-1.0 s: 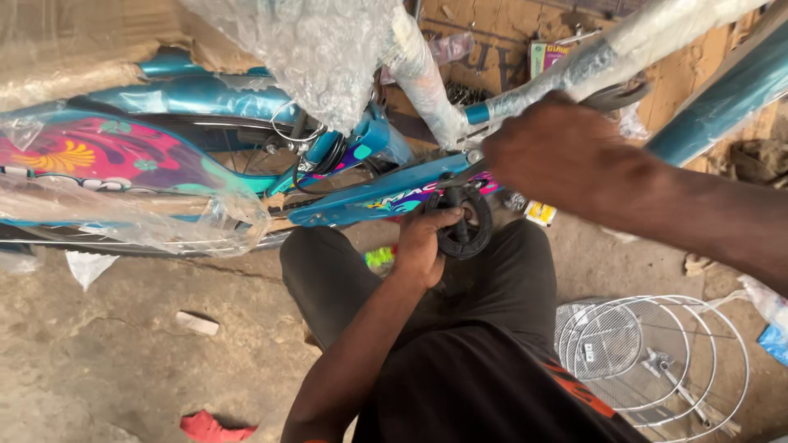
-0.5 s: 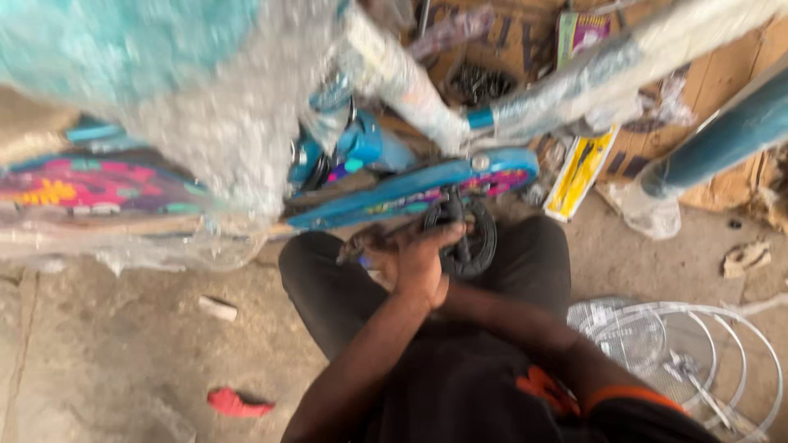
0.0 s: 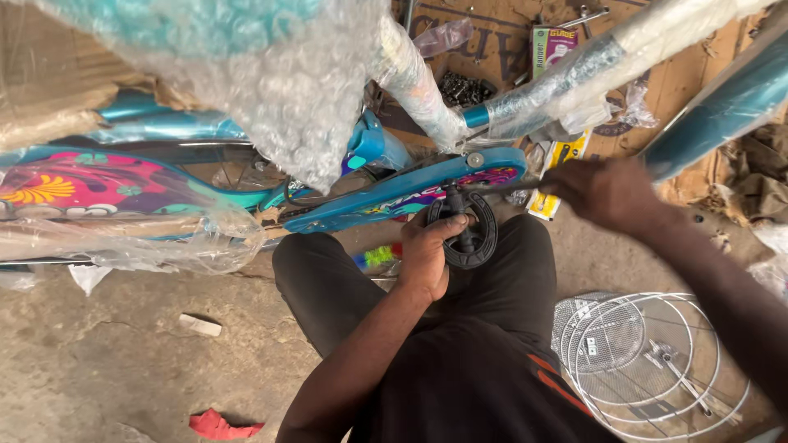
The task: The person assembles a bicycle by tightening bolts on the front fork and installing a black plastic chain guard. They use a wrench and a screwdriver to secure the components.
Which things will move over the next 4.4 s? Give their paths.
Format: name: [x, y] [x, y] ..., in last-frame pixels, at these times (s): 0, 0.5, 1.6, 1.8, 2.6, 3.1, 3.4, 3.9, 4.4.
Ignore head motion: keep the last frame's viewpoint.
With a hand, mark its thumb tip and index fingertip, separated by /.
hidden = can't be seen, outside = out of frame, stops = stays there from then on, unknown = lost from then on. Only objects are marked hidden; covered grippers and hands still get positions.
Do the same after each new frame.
long metal wrench: [532, 185] [567, 139] [563, 158] [565, 150] [377, 238] [496, 215] [548, 172] [561, 156] hidden
left hand: [460, 222]/[460, 208] [458, 222]/[457, 208] [460, 223]/[456, 207] [456, 225]/[453, 212] [441, 225]/[444, 208] [451, 222]/[453, 210] stops
right hand: [548, 194]/[548, 181] [548, 168]/[541, 140] [555, 179]/[555, 155] [553, 169]/[569, 171] [390, 245]/[396, 225] [497, 225]/[495, 199] [539, 189]/[546, 161] [534, 175]/[536, 162] [450, 223]/[455, 210]

